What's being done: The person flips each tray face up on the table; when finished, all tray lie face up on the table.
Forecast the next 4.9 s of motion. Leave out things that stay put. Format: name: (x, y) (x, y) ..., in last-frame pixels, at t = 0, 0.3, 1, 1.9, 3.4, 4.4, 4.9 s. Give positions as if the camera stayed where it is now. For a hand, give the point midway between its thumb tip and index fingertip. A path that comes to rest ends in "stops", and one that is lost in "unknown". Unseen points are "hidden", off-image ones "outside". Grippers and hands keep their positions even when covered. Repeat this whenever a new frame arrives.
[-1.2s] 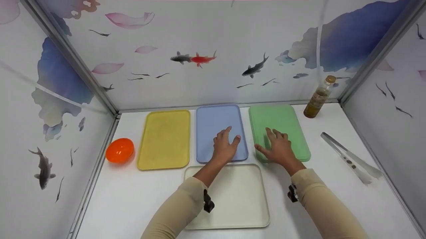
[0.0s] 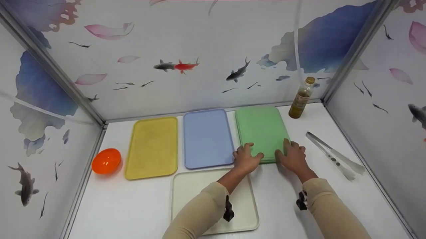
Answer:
green tray: (262, 133) (260, 126) (256, 115) (257, 110) (263, 113) (266, 108) (268, 107)
left hand: (259, 148) (259, 142) (262, 128) (272, 126) (270, 126) stops
right hand: (284, 145) (281, 141) (273, 135) (267, 134) (268, 111) (281, 108) (289, 106)

